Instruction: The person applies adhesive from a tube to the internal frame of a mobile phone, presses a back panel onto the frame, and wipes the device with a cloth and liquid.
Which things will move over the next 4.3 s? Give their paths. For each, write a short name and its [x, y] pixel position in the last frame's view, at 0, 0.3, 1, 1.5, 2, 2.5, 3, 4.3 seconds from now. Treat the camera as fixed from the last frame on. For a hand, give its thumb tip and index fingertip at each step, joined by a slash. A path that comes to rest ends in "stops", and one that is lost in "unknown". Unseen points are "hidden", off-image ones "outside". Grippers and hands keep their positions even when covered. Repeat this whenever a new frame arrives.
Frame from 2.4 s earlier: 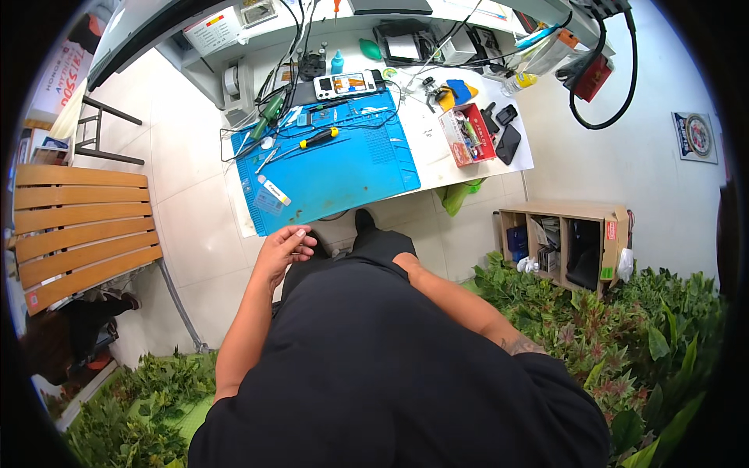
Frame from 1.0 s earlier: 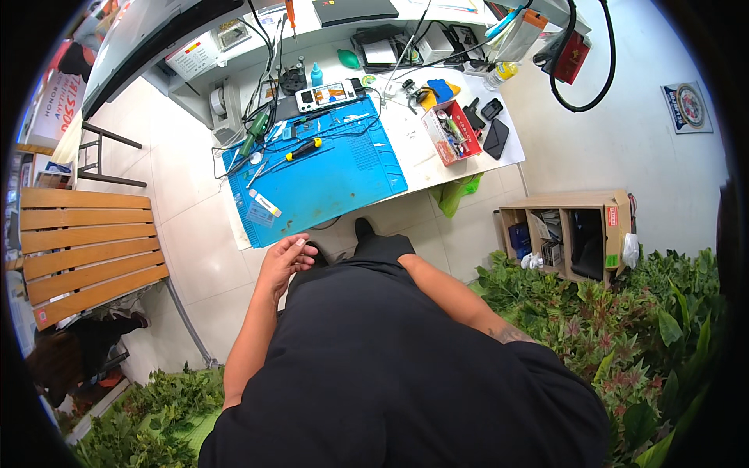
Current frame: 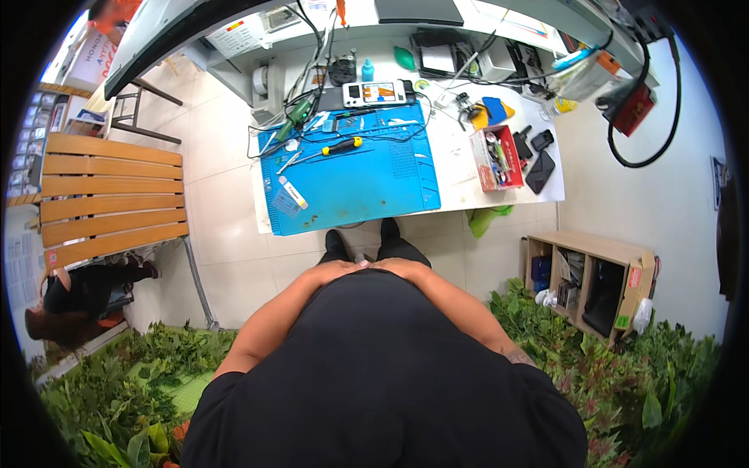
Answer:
opened white phone: [374, 94] [374, 94] [374, 94] [374, 94] [374, 94] [373, 93] [368, 90] [349, 174]
white plastic stool: hidden hidden hidden hidden [373, 316] [367, 266] [362, 245] [358, 235]
left hand: [365, 261]/[361, 273] [371, 268]/[364, 288] [350, 248]/[342, 239] [346, 232]/[340, 222] [358, 118]/[360, 101] [352, 113]/[357, 84] [350, 111]/[345, 85] [334, 202]/[330, 166]
right hand: [366, 261]/[371, 271] [365, 273]/[371, 289] [422, 258]/[430, 255] [402, 255]/[408, 253] [375, 310]/[376, 280] [363, 267]/[357, 246] [369, 258]/[362, 238] [416, 143]/[410, 131]

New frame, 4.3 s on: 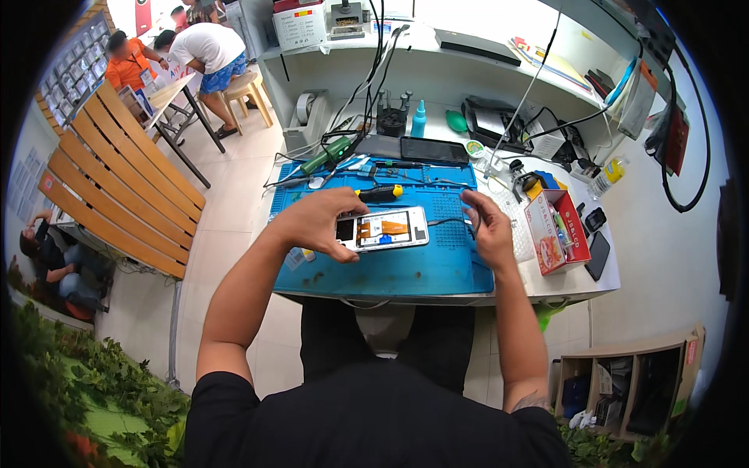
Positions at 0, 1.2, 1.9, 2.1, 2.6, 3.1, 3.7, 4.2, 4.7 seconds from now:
opened white phone: [383, 229] [384, 251] stops
small white and yellow box: [307, 252] [307, 252] [307, 252] [307, 252] [307, 252] [307, 252] [307, 252] [301, 241] [310, 229]
left hand: [354, 259]/[361, 215] [347, 243]/[351, 224] [367, 231]/[347, 226] [370, 232]/[348, 224] [346, 232]/[344, 224] [345, 241]/[346, 230] [348, 239]/[348, 228] [304, 255]/[291, 220] [311, 245]/[310, 229]
right hand: [470, 209]/[465, 194] [427, 258]/[432, 235] [393, 231]/[415, 231] [386, 232]/[414, 230] [413, 233]/[426, 230] [395, 233]/[418, 232] [417, 233]/[430, 231] [437, 237]/[436, 236] [444, 248]/[440, 243]

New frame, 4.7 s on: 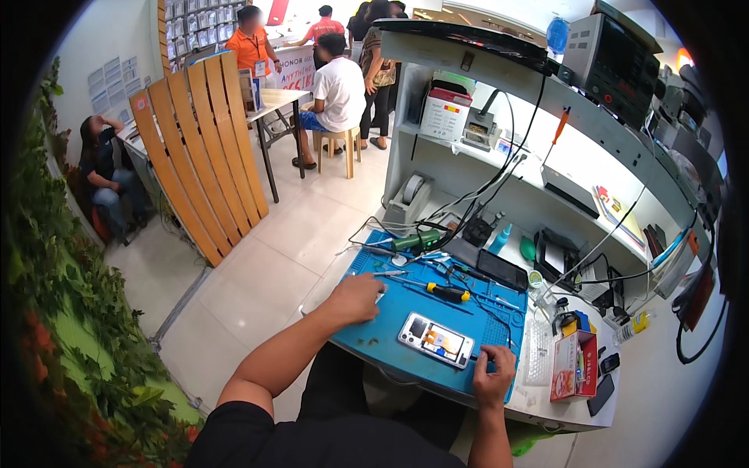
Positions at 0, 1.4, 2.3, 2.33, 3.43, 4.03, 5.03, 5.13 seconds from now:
white adhesive tube: hidden hidden hidden hidden [437, 415] [443, 410] [384, 360] [389, 358]
small white tube cap: hidden hidden hidden hidden [415, 409] [421, 395] [424, 397] [429, 391]
small white and yellow box: [379, 295] [421, 270] stops
left hand: [373, 309]/[377, 294] [425, 242]/[429, 236] [396, 283]/[396, 282] [391, 299]/[394, 297] [374, 446]/[381, 428] [420, 434]/[413, 418] [409, 380]/[414, 374] [411, 360]/[421, 354]
right hand: [484, 356]/[483, 350] [494, 383]/[501, 368] [496, 383]/[499, 373] [494, 385]/[496, 376] [445, 427]/[449, 406] [450, 423]/[456, 408] [414, 401]/[417, 393] [417, 393]/[426, 384]

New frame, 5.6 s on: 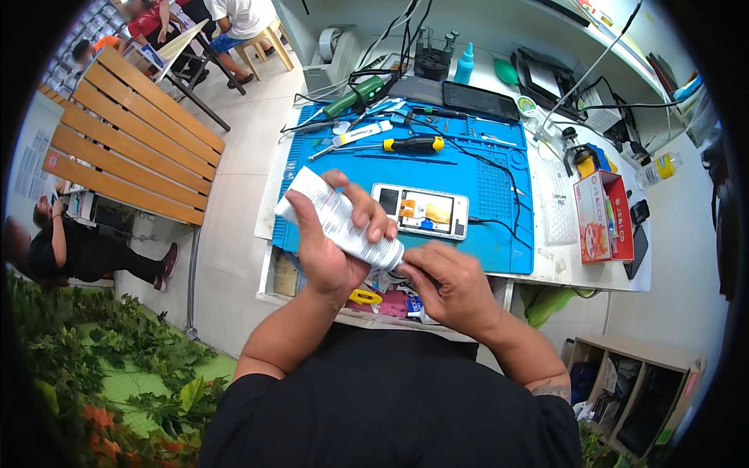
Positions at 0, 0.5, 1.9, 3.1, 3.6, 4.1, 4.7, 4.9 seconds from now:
white adhesive tube: [338, 219] [308, 156] [350, 149] [340, 169] [337, 186] [353, 192] [388, 195] [397, 195]
small white tube cap: [408, 267] hidden [481, 187] stops
left hand: [282, 188]/[342, 186] [263, 125]/[297, 111] [347, 100]/[356, 135] [336, 121]/[344, 157] [340, 139]/[345, 177] [361, 146]/[360, 182] [406, 148]/[396, 185] [416, 150]/[404, 186]
right hand: [402, 277]/[400, 264] [477, 184]/[482, 182] [471, 220]/[474, 210] [471, 220]/[474, 209] [473, 218]/[474, 208] [476, 216]/[476, 209] [490, 211]/[490, 208] [497, 209]/[494, 206]

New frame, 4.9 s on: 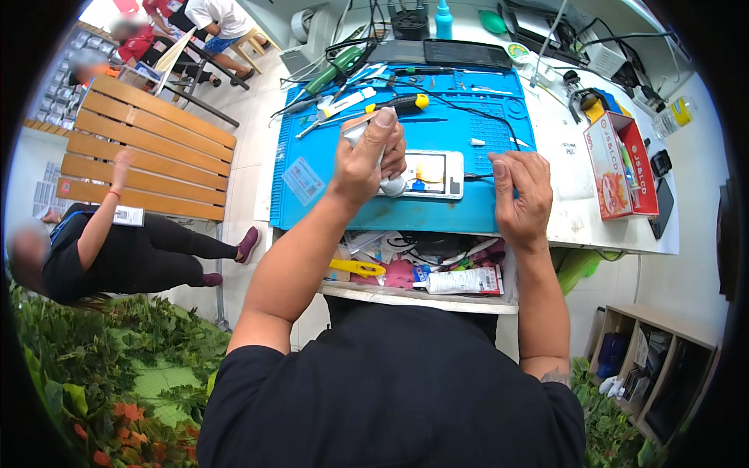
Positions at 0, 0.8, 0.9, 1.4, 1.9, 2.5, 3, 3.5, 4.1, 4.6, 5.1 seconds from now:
white adhesive tube: [374, 157] [432, 154] [437, 154] [447, 150] [446, 135] [444, 113] [441, 107] [431, 104] [403, 106] [379, 109] [352, 112]
left hand: [384, 107]/[384, 148] [456, 107]/[439, 147] [464, 107]/[445, 147] [471, 101]/[453, 141] [458, 81]/[448, 121] [453, 62]/[445, 99] [450, 55]/[444, 92] [437, 53]/[433, 91] [402, 51]/[404, 91] [376, 56]/[380, 97] [344, 61]/[350, 103]
right hand: [495, 163]/[493, 161] [513, 160]/[506, 156] [513, 160]/[505, 156] [510, 161]/[505, 161] [510, 161]/[505, 163] [503, 164]/[500, 165] [508, 179]/[498, 161] [504, 179]/[490, 163] [504, 180]/[492, 165] stops

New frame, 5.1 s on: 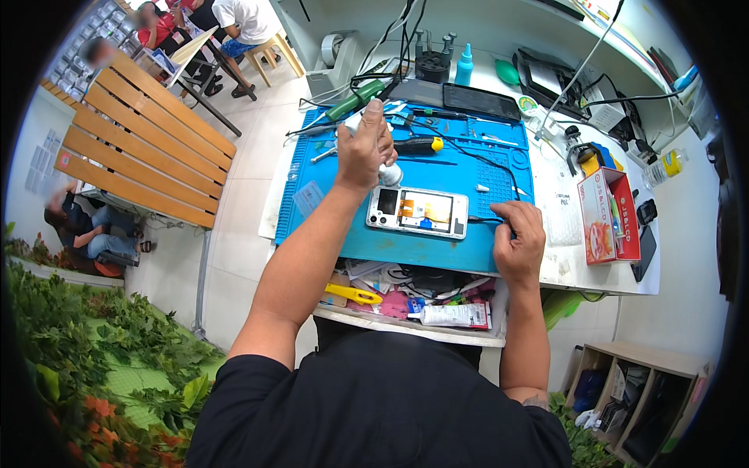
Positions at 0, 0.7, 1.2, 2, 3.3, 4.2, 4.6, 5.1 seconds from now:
white adhesive tube: [372, 146] [341, 149] [408, 251] [508, 271] [457, 260] [440, 292] [432, 293] [415, 310]
small white tube cap: [482, 188] [482, 188] [482, 188] [494, 176] [444, 234] [411, 285] [405, 289] hidden
left hand: [373, 96]/[371, 137] [321, 98]/[336, 132] [400, 332]/[431, 269] [486, 185]/[490, 178] [438, 222]/[442, 223] [414, 288]/[409, 284] [401, 294]/[398, 289] [386, 311]/[384, 303]
right hand: [506, 225]/[496, 209] [511, 224]/[503, 205] [456, 200]/[400, 205] [471, 272]/[493, 252] [421, 263]/[444, 237] [440, 301]/[440, 278] [431, 302]/[427, 280] [415, 321]/[413, 289]

